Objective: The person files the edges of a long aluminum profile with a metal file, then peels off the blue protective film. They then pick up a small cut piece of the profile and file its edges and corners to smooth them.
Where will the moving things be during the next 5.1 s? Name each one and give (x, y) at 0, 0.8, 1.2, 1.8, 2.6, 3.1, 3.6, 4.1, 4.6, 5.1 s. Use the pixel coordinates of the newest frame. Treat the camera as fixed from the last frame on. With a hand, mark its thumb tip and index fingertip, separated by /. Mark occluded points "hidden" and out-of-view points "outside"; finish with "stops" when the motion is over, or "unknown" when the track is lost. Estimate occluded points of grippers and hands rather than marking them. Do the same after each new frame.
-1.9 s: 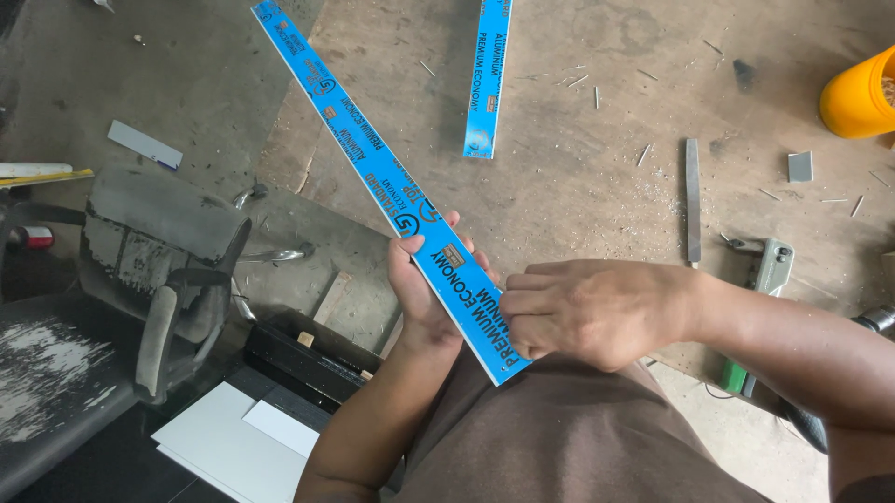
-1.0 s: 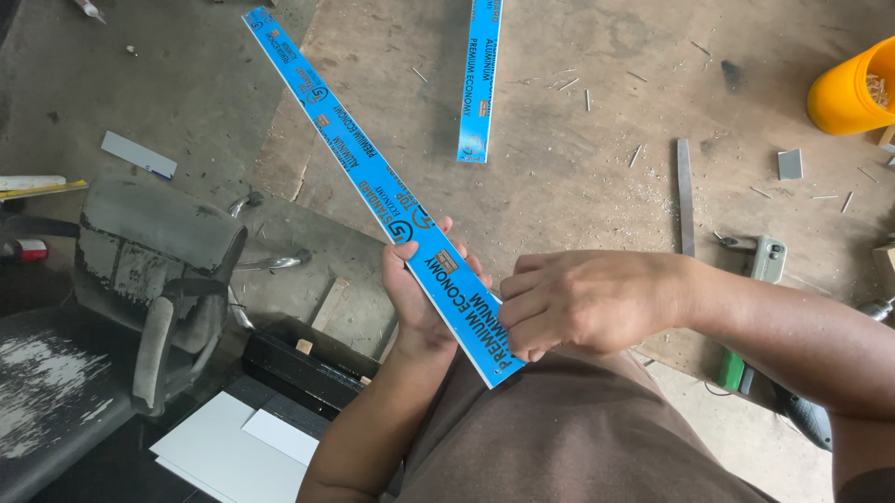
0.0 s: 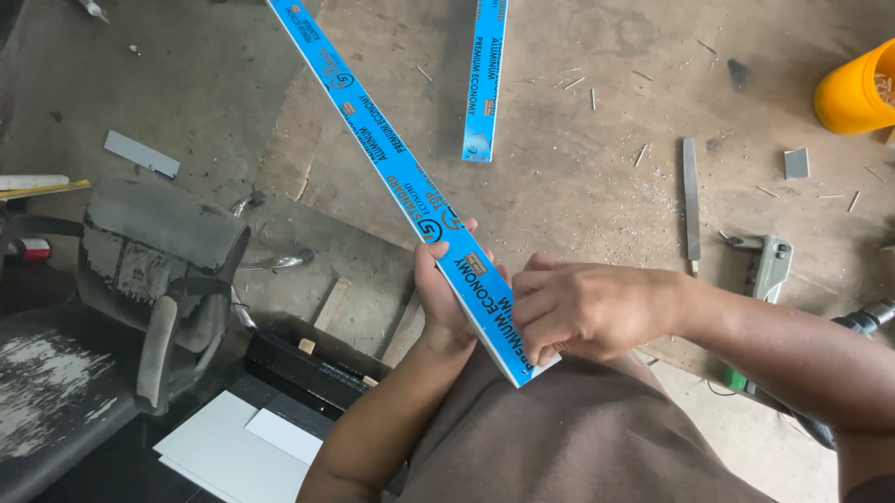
long aluminum profile with blue film: (399, 170) (440, 115) (729, 103) (604, 225) (688, 290) (680, 287) (687, 293) (660, 300) (635, 306) (629, 298)
left hand: (443, 240)/(472, 222) (485, 234)/(500, 186) (473, 269)/(456, 258) (706, 173)/(725, 65) (685, 305)/(753, 214) (669, 296)/(736, 203) (674, 295)/(740, 206) (666, 300)/(734, 212) (657, 312)/(718, 235) (636, 300)/(691, 222)
right hand: (529, 373)/(538, 365) (577, 195)/(582, 88) outside (520, 282)/(539, 246) (866, 215)/outside (872, 196)/outside outside (873, 210)/(861, 237) (771, 308)/(793, 320) (818, 278)/(834, 303)

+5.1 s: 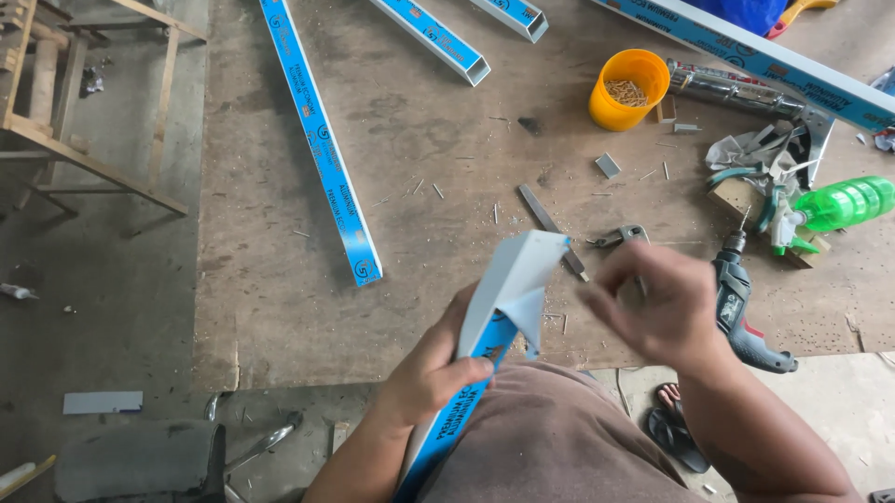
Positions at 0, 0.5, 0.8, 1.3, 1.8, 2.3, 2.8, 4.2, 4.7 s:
long aluminum profile with blue film: (480, 363) (479, 362) (478, 368) (453, 372) (473, 381) (518, 340) (471, 379) stops
left hand: (483, 364)/(497, 280) (489, 368)/(497, 280) (483, 376)/(499, 287) (468, 370)/(477, 291) (488, 397)/(516, 336) (522, 382)/(492, 295) (464, 386)/(500, 368) (490, 392)/(508, 360) (486, 390)/(503, 363)
right hand: (578, 289)/(605, 299) (574, 239)/(582, 254) (641, 198)/(642, 205) (620, 276)/(622, 284) (633, 261)/(637, 262) (557, 326)/(548, 238) (592, 300)/(605, 249) (507, 348)/(526, 348) (517, 336)/(529, 330)

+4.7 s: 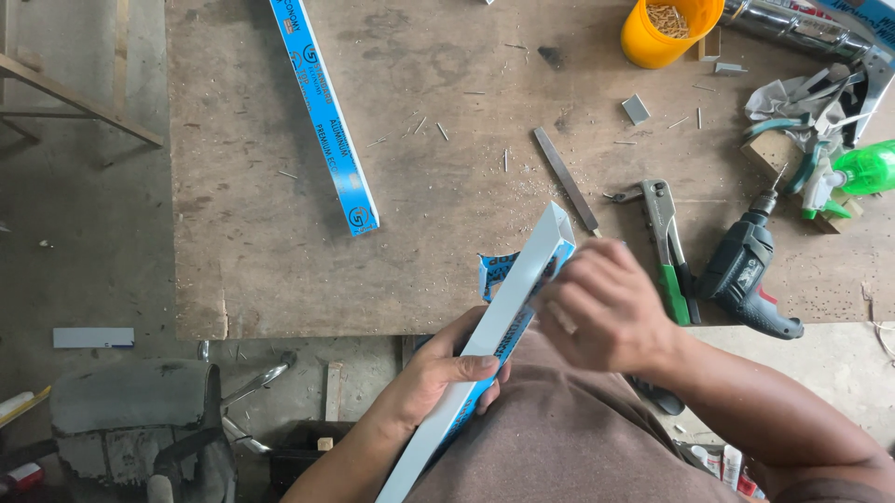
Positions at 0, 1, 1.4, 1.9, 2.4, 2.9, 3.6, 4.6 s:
long aluminum profile with blue film: (482, 352) (478, 361) (468, 348) (466, 356) (459, 354) (461, 356) (470, 402) (380, 123)
left hand: (496, 361)/(512, 330) (494, 367)/(510, 332) (475, 358)/(499, 313) (474, 367)/(498, 333) (465, 362)/(492, 325) (457, 339)/(488, 336) (541, 366)/(544, 327) (201, 239)/(208, 200)
right hand: (534, 305)/(547, 299) (566, 239)/(585, 263) (574, 265)/(585, 279) (551, 254)/(548, 249) (567, 301)/(543, 315) (557, 378)/(544, 331) (525, 297)/(551, 299) (541, 287)/(560, 267)

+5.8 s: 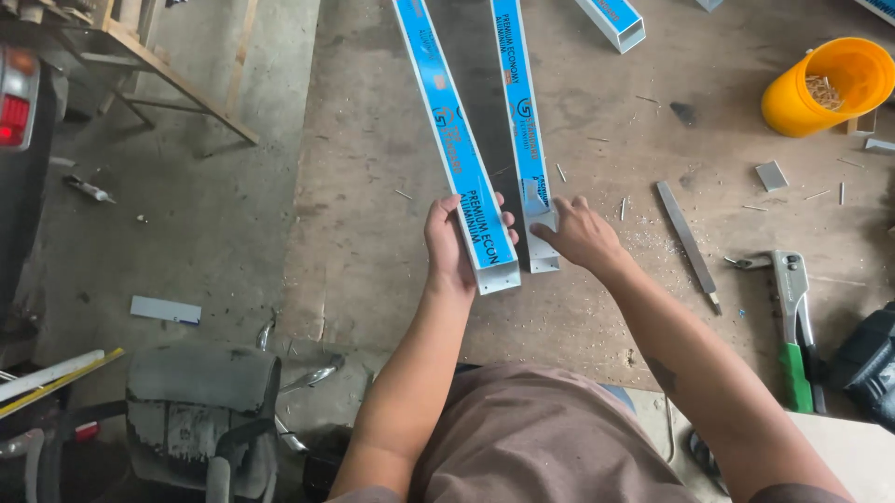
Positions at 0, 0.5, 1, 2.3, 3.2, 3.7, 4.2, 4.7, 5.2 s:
long aluminum profile with blue film: (520, 105) (542, 108) stops
long aluminum profile with blue film: (450, 133) (481, 143) (431, 89) (474, 120) stops
flat metal file: (688, 245) (688, 245) (688, 245) (688, 245) (688, 245) (672, 223) (752, 286) (788, 251) (723, 293)
small aluminum angle piece: (771, 175) (771, 175) (771, 175) (706, 342) (644, 349) (631, 340) (684, 303) (785, 321) (737, 325)
left hand: (463, 197)/(486, 187) (494, 191)/(514, 185) (447, 193)/(405, 194) (660, 338)/(668, 334) (632, 341)/(632, 340) (605, 330)/(610, 332) (655, 298)/(665, 301) (756, 310)/(768, 323) (722, 313)/(732, 331)
right hand: (532, 224)/(555, 204) (692, 277)/(714, 253) (816, 299)/(848, 278) (711, 338)/(699, 336) (633, 349)/(632, 348) (694, 269)/(692, 255) (772, 337)/(762, 298) (813, 321)/(806, 272) (768, 362)/(750, 314)

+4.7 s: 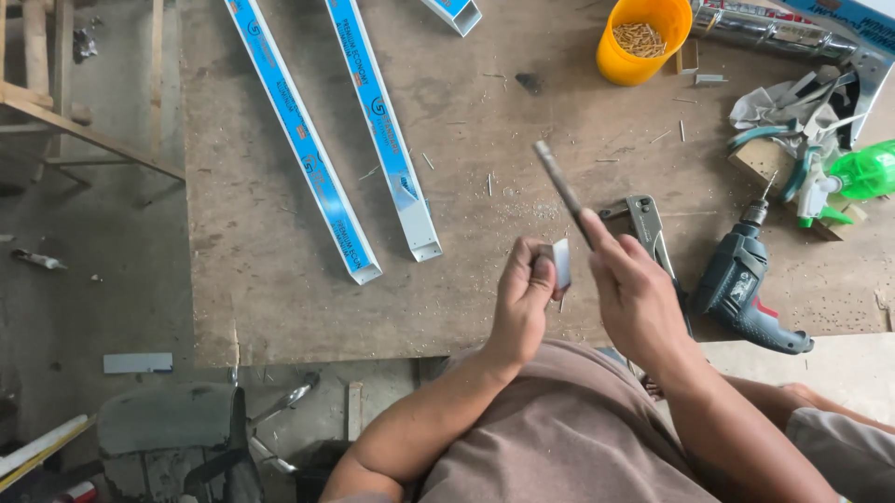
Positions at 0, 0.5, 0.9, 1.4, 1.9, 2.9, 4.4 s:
flat metal file: (568, 197) (523, 248) (556, 239) (586, 198) (545, 138) (531, 175) (534, 254)
small aluminum angle piece: (559, 263) (525, 275) (536, 309) (532, 177) (532, 177) (540, 183) (482, 321)
left hand: (544, 257)/(555, 267) (519, 266)/(531, 281) (536, 312)/(528, 320) (472, 257)/(475, 253) (473, 286)/(481, 278) (486, 256)/(498, 212) (467, 274)/(472, 272)
right hand: (597, 257)/(579, 214) (569, 302)/(544, 262) (546, 321)/(553, 314) (560, 249)/(567, 249) (520, 179)/(534, 188) (517, 203)/(524, 212) (571, 305)/(556, 256)

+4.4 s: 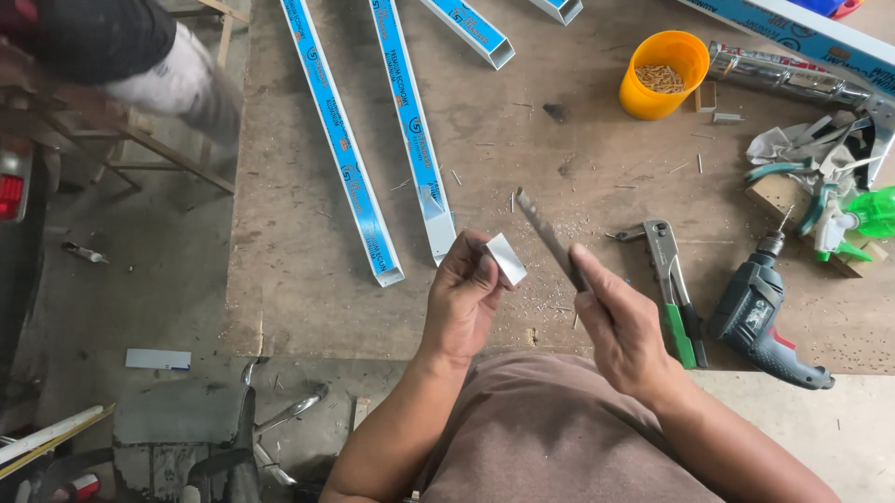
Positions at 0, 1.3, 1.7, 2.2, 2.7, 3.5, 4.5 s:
flat metal file: (552, 245) (546, 251) (607, 242) (604, 238) (571, 243) (558, 248) (747, 106)
small aluminum angle piece: (505, 260) (553, 290) (597, 279) (576, 266) (572, 284) (537, 243) (588, 270)
left hand: (488, 261)/(494, 260) (541, 284)/(537, 303) (556, 294)/(567, 247) (558, 272)/(549, 292) (558, 291)/(582, 272) (522, 239)/(540, 228) (588, 280)/(588, 255)
right hand: (584, 297)/(573, 250) (538, 303)/(553, 298) (588, 271)/(610, 288) (565, 307)/(564, 273) (546, 305)/(556, 308) (590, 299)/(580, 262) (716, 149)/(730, 128)

